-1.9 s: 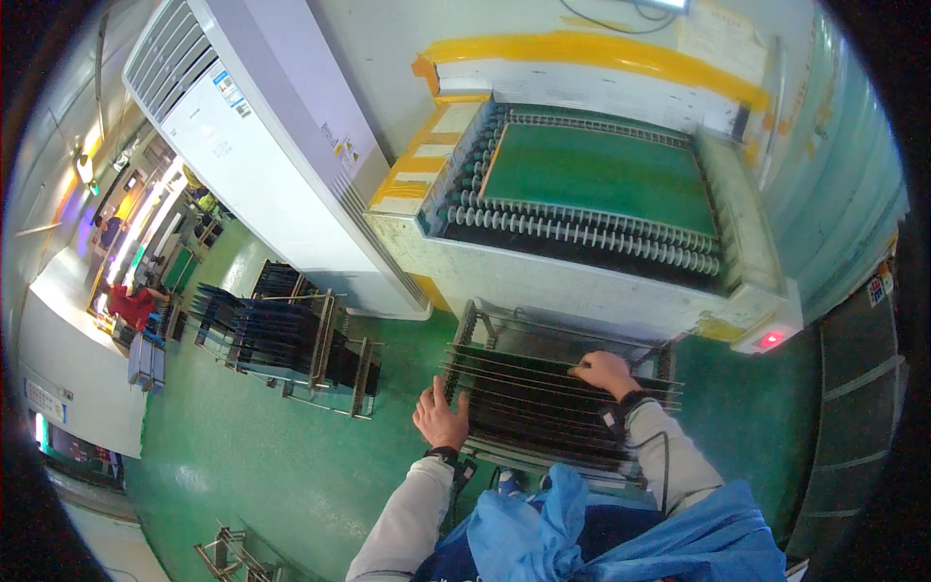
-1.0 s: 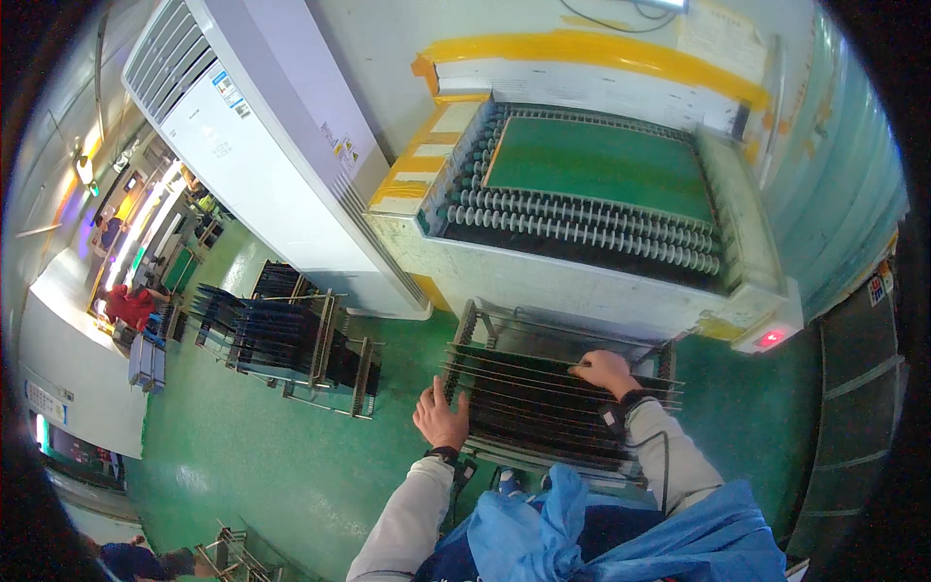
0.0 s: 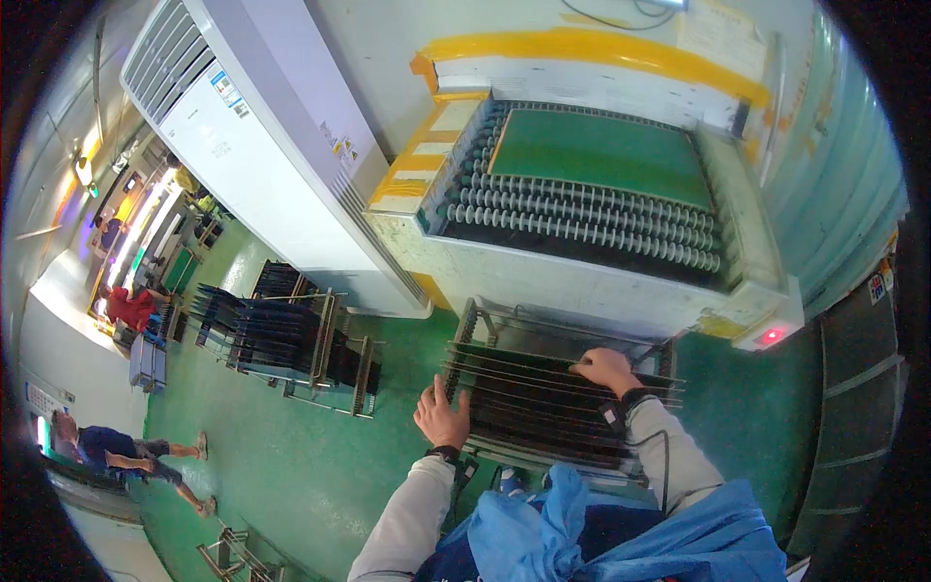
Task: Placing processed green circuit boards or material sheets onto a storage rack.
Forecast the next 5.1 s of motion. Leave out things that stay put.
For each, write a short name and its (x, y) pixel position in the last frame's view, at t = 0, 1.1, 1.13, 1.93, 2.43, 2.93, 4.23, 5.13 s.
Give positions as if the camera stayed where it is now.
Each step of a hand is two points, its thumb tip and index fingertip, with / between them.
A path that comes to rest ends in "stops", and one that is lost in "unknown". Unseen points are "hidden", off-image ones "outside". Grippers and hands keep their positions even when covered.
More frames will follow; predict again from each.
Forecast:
green circuit board: hidden (591, 171) (603, 174) (608, 231) (606, 233) (604, 224) (582, 196) (582, 196)
right hand: (571, 370)/(586, 368) (674, 260)/(669, 255) (680, 256)/(673, 249) (618, 289)/(615, 286) (600, 273)/(593, 279) (582, 274)/(566, 284) (568, 309)/(564, 326) (582, 369)/(600, 373)

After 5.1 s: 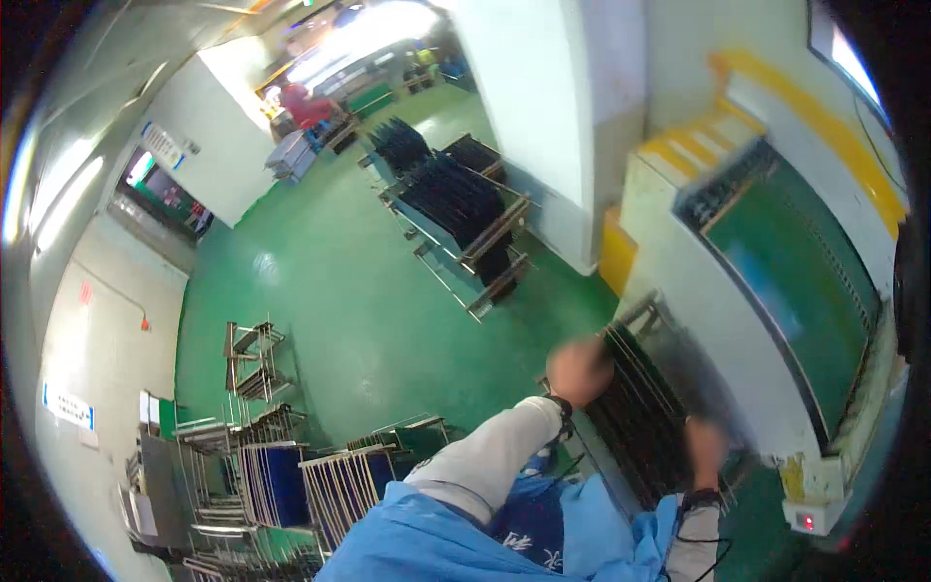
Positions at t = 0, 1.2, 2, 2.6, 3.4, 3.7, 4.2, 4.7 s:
right hand: (691, 421)/(696, 435) (697, 421)/(703, 435) (701, 415)/(710, 427) stops

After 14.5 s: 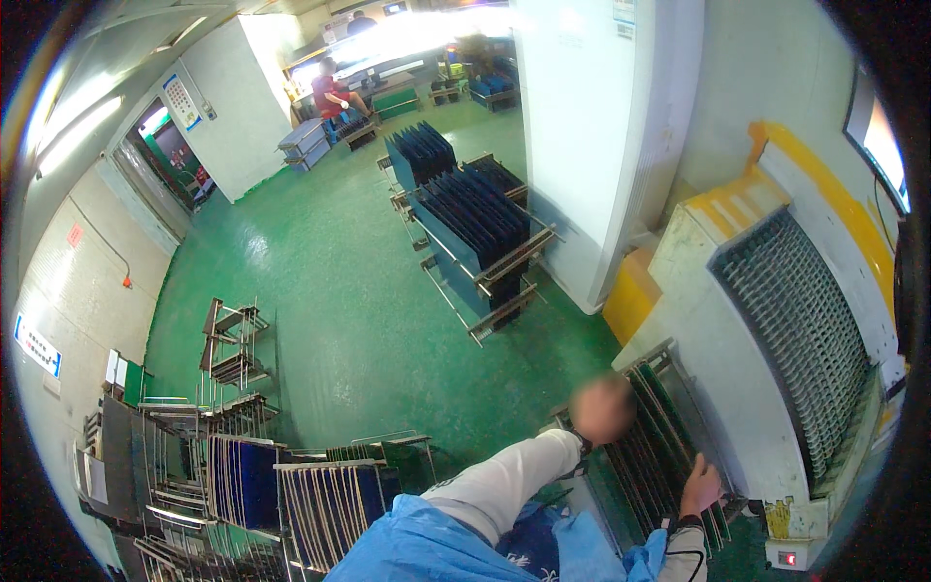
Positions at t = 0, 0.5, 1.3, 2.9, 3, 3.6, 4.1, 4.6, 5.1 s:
green circuit board: hidden hidden hidden (788, 359) (804, 346) (811, 338) (825, 320) (828, 309) (831, 317)
right hand: (702, 457)/(704, 472) (702, 457)/(705, 471) (702, 457)/(706, 471) (807, 440)/(805, 446) (822, 437)/(818, 442) (807, 383)/(806, 386) (803, 342)/(795, 345) (794, 331)/(801, 323) (799, 325)/(798, 324)

